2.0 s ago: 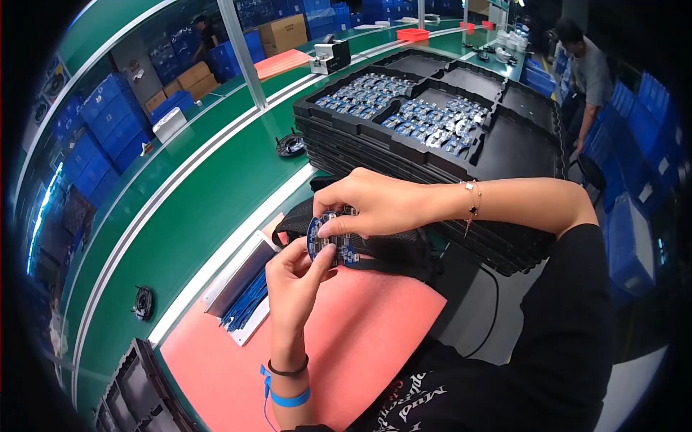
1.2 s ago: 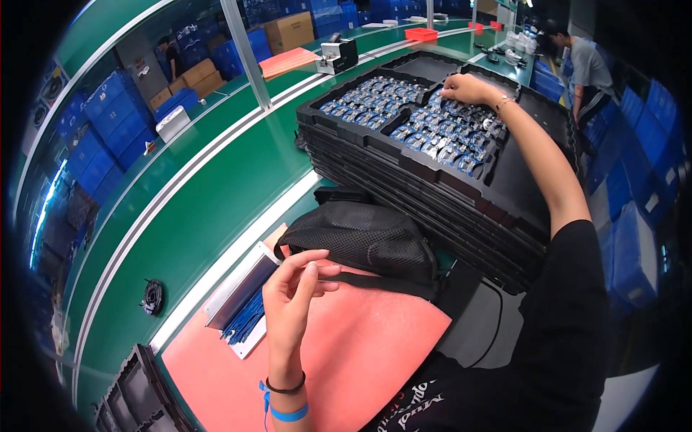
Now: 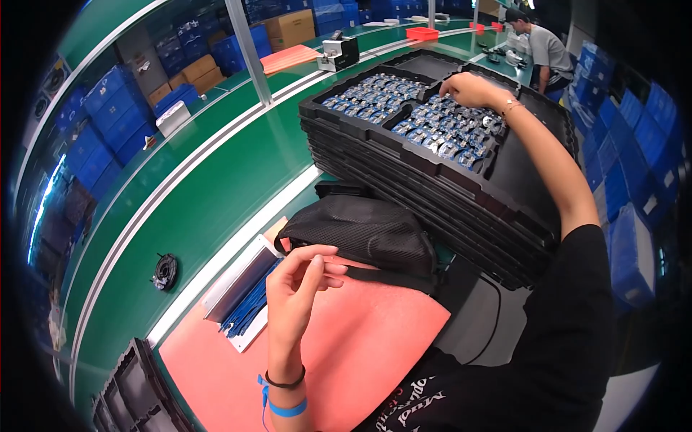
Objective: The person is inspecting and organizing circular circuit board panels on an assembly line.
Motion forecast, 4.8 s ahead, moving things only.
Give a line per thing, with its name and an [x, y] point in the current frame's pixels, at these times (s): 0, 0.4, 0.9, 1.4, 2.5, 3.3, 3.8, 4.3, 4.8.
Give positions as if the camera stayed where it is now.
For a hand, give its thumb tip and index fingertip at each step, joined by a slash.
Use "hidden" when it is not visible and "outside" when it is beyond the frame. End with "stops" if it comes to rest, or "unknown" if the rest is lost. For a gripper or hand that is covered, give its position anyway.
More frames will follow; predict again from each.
empty black plastic compartment tray: [134, 397] [134, 397] [134, 397] outside hidden outside outside outside [117, 404]
blue six-ring circuit board panel: hidden hidden hidden hidden outside outside [222, 352] [221, 364] [221, 364]
left hand: [319, 259]/[331, 251] [322, 254]/[337, 243] [189, 359]/[173, 346] outside outside outside [235, 396]/[227, 387] [194, 428]/[183, 431] [174, 427]/[157, 416]
right hand: [457, 94]/[445, 95] [452, 80]/[438, 78] [217, 311]/[212, 319] outside/[185, 430] outside outside outside outside [123, 427]/outside

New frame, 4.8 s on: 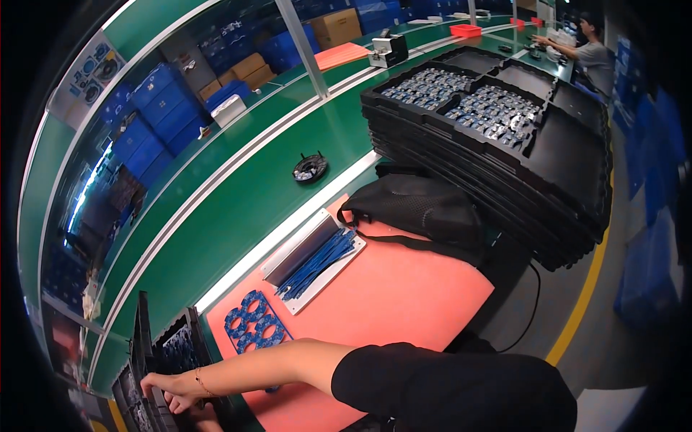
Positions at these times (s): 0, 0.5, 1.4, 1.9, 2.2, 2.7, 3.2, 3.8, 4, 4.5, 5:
empty black plastic compartment tray: [145, 373] [155, 407] [181, 420] [203, 430] stops
blue six-ring circuit board panel: hidden [221, 424] outside outside outside outside outside outside outside stops
left hand: [201, 401]/[185, 390] [224, 431]/[208, 421] outside unknown
right hand: [148, 391]/[158, 404] [143, 395]/[154, 406] [166, 398]/[188, 385] outside outside outside outside outside outside outside outside

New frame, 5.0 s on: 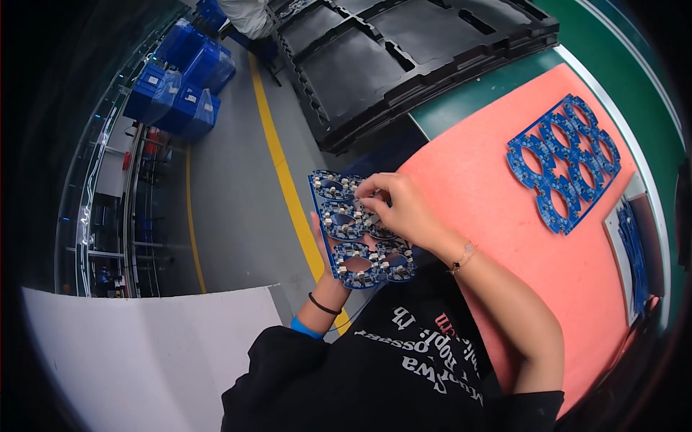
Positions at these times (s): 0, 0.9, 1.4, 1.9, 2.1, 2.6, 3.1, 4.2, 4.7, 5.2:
blue six-ring circuit board panel: [360, 229] [353, 228] [345, 227] [337, 230] [337, 232] [336, 230] [328, 226] [322, 219] stops
left hand: [306, 210]/[356, 195] [299, 214]/[343, 190] [288, 218]/[335, 192] [276, 224]/[332, 193] [272, 229]/[328, 194] [270, 228]/[323, 195] [273, 229]/[320, 194] [270, 221]/[324, 184] [269, 220]/[318, 184] [271, 219]/[325, 182]
right hand: [361, 208]/[359, 201] [369, 215]/[368, 211] [372, 213]/[368, 206] [381, 200]/[377, 195] [381, 205]/[378, 200] [378, 210]/[375, 205] [368, 232]/[366, 226] [364, 239]/[364, 231] [372, 227]/[368, 221] [376, 222]/[374, 218]

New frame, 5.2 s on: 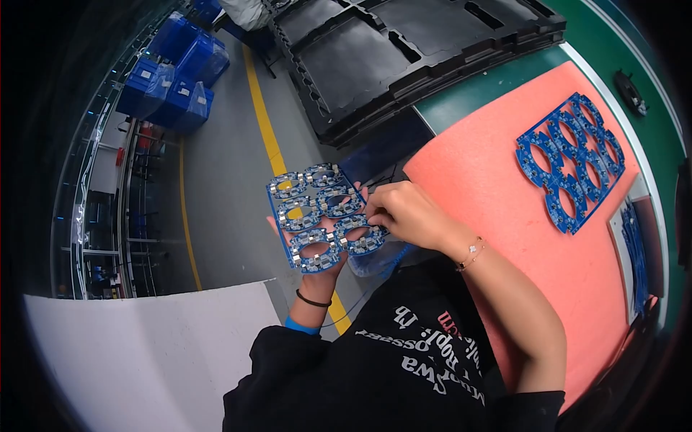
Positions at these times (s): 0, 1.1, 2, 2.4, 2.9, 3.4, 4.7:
blue six-ring circuit board panel: [325, 216] [328, 209] [332, 206] [336, 209] [338, 207] [340, 206] [352, 209]
left hand: [270, 216]/[326, 176] [272, 210]/[333, 173] [287, 202]/[341, 170] [288, 207]/[336, 180] [291, 205]/[334, 174] [293, 203]/[343, 170] [305, 203]/[348, 177]
right hand: [379, 218]/[377, 214] [373, 196]/[368, 186] [374, 227]/[373, 223] [366, 215]/[359, 204] [366, 219]/[363, 210] [367, 231]/[364, 221] [365, 228]/[365, 220]

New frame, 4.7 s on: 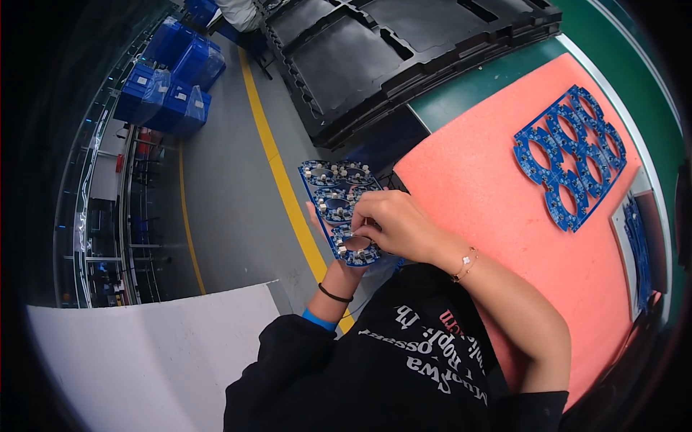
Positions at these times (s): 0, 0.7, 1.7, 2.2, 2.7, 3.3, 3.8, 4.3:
blue six-ring circuit board panel: [348, 212] [351, 212] [349, 212] [362, 227] [370, 230] [373, 233] [370, 234] [376, 248]
left hand: [301, 207]/[343, 180] [308, 199]/[350, 190] [317, 204]/[357, 192] [311, 217]/[360, 196] [320, 224]/[365, 205] [323, 224]/[371, 202] [315, 226]/[366, 206] [321, 241]/[380, 231]
right hand: [361, 231]/[360, 222] [352, 234]/[349, 225] [361, 247]/[360, 241] [364, 208]/[358, 199] [354, 224]/[357, 220] [360, 211]/[360, 205] [366, 214]/[369, 211] [362, 205]/[361, 197]

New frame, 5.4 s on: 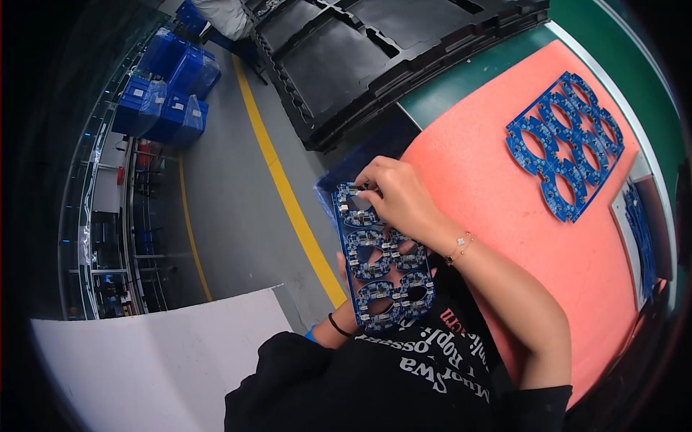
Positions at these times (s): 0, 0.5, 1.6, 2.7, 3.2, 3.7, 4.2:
blue six-ring circuit board panel: [384, 254] [387, 253] [393, 250] [360, 250] [369, 252] stops
left hand: [335, 248]/[398, 223] [334, 244]/[398, 224] [334, 245]/[394, 233] [314, 244]/[375, 217] [317, 246]/[383, 220] [318, 245]/[387, 220] [322, 253]/[375, 228]
right hand: [368, 189]/[366, 182] [378, 193]/[368, 186] [359, 203]/[360, 196] [367, 189]/[358, 172] [365, 193]/[363, 188] [365, 189]/[365, 186] [373, 203]/[368, 190]

